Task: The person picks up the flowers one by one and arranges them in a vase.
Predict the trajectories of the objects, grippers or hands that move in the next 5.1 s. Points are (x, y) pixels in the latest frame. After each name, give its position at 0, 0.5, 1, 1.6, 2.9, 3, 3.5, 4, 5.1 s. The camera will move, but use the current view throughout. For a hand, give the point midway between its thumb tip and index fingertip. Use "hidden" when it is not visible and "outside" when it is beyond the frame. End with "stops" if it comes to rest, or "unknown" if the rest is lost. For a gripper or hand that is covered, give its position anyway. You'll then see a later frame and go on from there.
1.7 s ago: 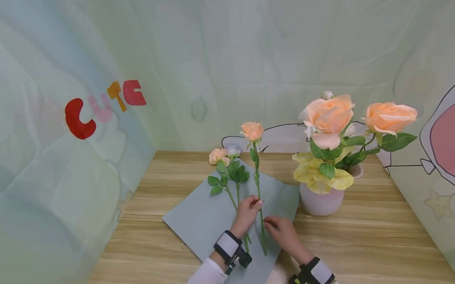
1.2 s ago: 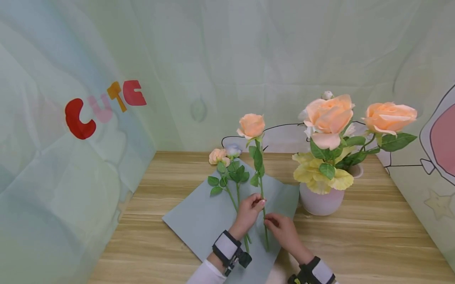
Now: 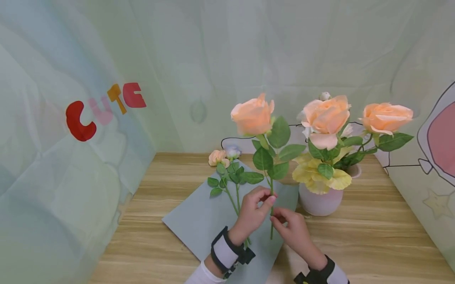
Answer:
peach rose with leafy stem: (265, 150) (262, 151) (269, 137) (263, 125) (255, 119) (261, 116) (281, 113) (312, 104) (382, 132)
left hand: (267, 196) (273, 196) (284, 187) (291, 173) (305, 151) (306, 149) (310, 146) (320, 146) (341, 161)
right hand: (262, 215) (271, 214) (284, 207) (296, 196) (322, 160) (323, 160) (320, 160) (322, 163) (327, 171)

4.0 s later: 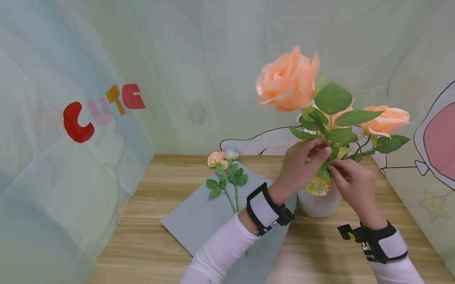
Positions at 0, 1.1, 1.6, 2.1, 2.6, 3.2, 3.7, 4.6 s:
peach rose with leafy stem: (311, 106) (380, 134) (368, 136) (369, 156) (393, 163) (383, 179) (372, 175) (371, 175)
left hand: (319, 148) (339, 163) (334, 162) (330, 168) (335, 171) (339, 172) (331, 173) (326, 175)
right hand: (321, 165) (326, 172) (327, 168) (329, 172) (329, 172) (330, 175) (329, 172) (327, 170)

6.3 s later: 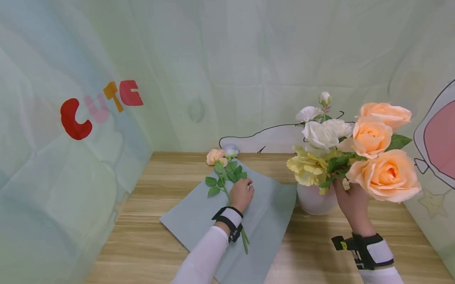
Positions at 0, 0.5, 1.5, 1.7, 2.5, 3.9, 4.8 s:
pale blue rose with stem: (235, 181) (236, 182) (237, 183) (237, 183) (236, 182) (251, 174) (258, 173)
left hand: (244, 183) (233, 189) (228, 193) (228, 193) (229, 191) (243, 188) (251, 190)
right hand: (327, 170) (327, 170) (328, 169) (329, 169) (322, 191) (267, 209) (253, 214)

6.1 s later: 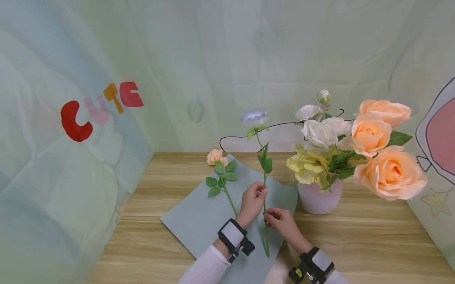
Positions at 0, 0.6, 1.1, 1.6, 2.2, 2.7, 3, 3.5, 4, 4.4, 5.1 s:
pale blue rose with stem: (265, 166) (269, 158) (268, 147) (270, 135) (270, 122) (269, 112) (265, 104) (261, 100) (259, 97) (263, 97) (287, 79)
left hand: (258, 187) (261, 181) (264, 175) (269, 169) (277, 160) (281, 154) (281, 147) (282, 140) (286, 135) (289, 134) (304, 123)
right hand: (255, 213) (259, 207) (263, 201) (269, 194) (280, 187) (287, 180) (290, 174) (293, 164) (300, 158) (303, 157) (313, 150)

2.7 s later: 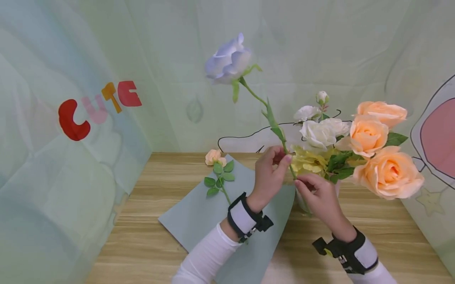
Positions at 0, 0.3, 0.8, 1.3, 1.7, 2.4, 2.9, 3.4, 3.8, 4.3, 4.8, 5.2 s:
pale blue rose with stem: (269, 112) (265, 105) (261, 100) (259, 98) (263, 98) (286, 80) (304, 76) (336, 79) (327, 92) (316, 108) (305, 124) (306, 134)
left hand: (280, 154) (281, 148) (282, 140) (286, 135) (288, 134) (304, 124) (314, 124) (324, 135) (323, 142) (319, 152) (317, 148) (316, 139)
right hand: (286, 180) (289, 174) (292, 164) (298, 158) (302, 157) (312, 150) (316, 147) (318, 157) (317, 157) (318, 157) (315, 162) (315, 164)

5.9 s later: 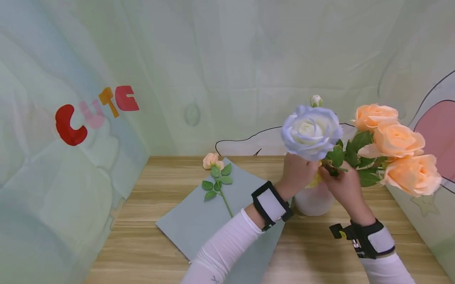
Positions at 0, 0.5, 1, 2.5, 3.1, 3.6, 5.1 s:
pale blue rose with stem: (314, 142) (314, 149) (314, 152) (311, 147) (317, 143) stops
left hand: (308, 147) (308, 154) (307, 156) (262, 167) (225, 184) (218, 195) (219, 202)
right hand: (313, 163) (315, 164) (315, 166) (313, 168) (316, 169) (325, 173) (297, 195)

